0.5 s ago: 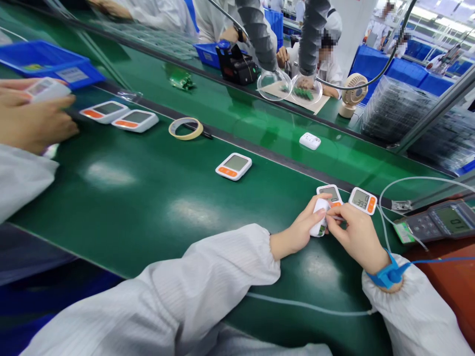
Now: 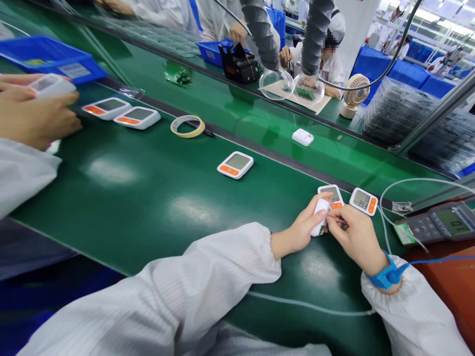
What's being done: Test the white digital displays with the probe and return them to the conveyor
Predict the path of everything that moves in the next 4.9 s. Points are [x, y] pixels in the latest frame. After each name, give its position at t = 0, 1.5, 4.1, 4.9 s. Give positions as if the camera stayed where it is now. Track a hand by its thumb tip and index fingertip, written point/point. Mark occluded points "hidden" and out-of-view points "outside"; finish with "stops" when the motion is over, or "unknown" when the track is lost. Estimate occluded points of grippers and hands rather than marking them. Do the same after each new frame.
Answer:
white digital display with orange buttons: [321, 217] [334, 203] [350, 203] [348, 205]
left hand: [327, 211]/[332, 197] [335, 217]/[323, 182] [338, 220]/[331, 186] [338, 217]/[326, 186]
right hand: [331, 218]/[328, 224] [339, 208]/[340, 187] [328, 204]/[337, 184] [329, 207]/[337, 186]

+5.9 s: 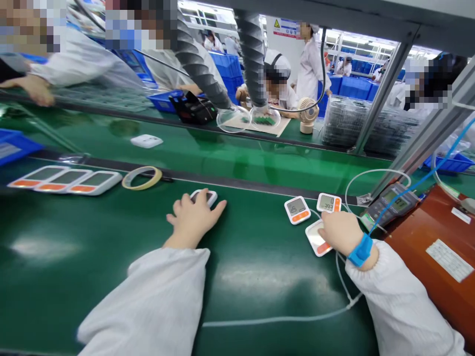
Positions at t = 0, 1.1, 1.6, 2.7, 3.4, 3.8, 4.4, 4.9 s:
white digital display with orange buttons: [203, 199] [264, 233] [264, 240] [264, 241] [260, 235] [267, 230] stops
translucent branched probe tube: [312, 317] [324, 303] [322, 303] [306, 307] [296, 299] stops
left hand: [225, 199]/[212, 191] [271, 220]/[283, 214] [274, 227]/[288, 219] [277, 226]/[290, 216] [276, 223]/[277, 209] [272, 221]/[284, 209] [284, 238]/[281, 208] [283, 238]/[281, 209]
right hand: [324, 225]/[326, 223] [289, 238]/[274, 237] [287, 233]/[285, 237] [285, 236]/[285, 244] [285, 233]/[283, 229] [288, 234]/[289, 207] [290, 226]/[289, 207] [290, 226]/[289, 208]

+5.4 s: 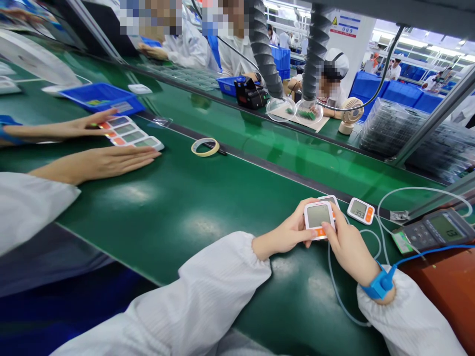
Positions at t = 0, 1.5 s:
left hand: [322, 233]/[320, 203] [321, 246]/[322, 204]

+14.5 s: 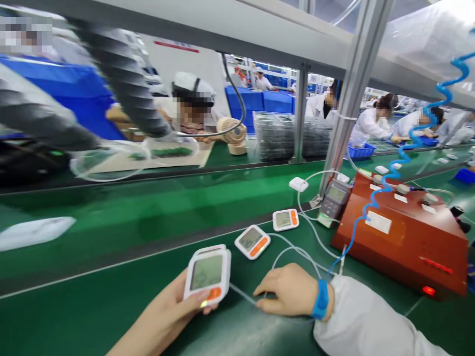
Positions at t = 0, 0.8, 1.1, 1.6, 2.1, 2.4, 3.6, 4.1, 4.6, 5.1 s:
white digital display with orange buttons: hidden [171, 277] [166, 286] stops
white digital display with orange buttons: [252, 241] [249, 243] [234, 278] [233, 295] [115, 268] [143, 272] stops
white digital display with orange buttons: [286, 220] [286, 220] [286, 220] [286, 220] [281, 225] [285, 227] [145, 272] [46, 298] [101, 278] [94, 278]
translucent branched probe tube: [256, 302] outside outside [254, 350] [241, 353] stops
left hand: [216, 290]/[212, 277] [165, 270]/[167, 265] [225, 291]/[242, 264] [229, 291]/[243, 284] [125, 268]/[106, 249] [134, 268]/[138, 263] [135, 273]/[162, 261] [57, 293]/[54, 281] [103, 276]/[87, 275] [152, 271]/[148, 252]
right hand: [257, 307]/[253, 301] [252, 255]/[254, 226] [236, 292]/[242, 247] [256, 282]/[257, 294] [278, 236]/[277, 216] [282, 236]/[289, 215] [262, 282]/[267, 263] [260, 276]/[265, 263] [256, 301]/[259, 299] [259, 298]/[259, 298]

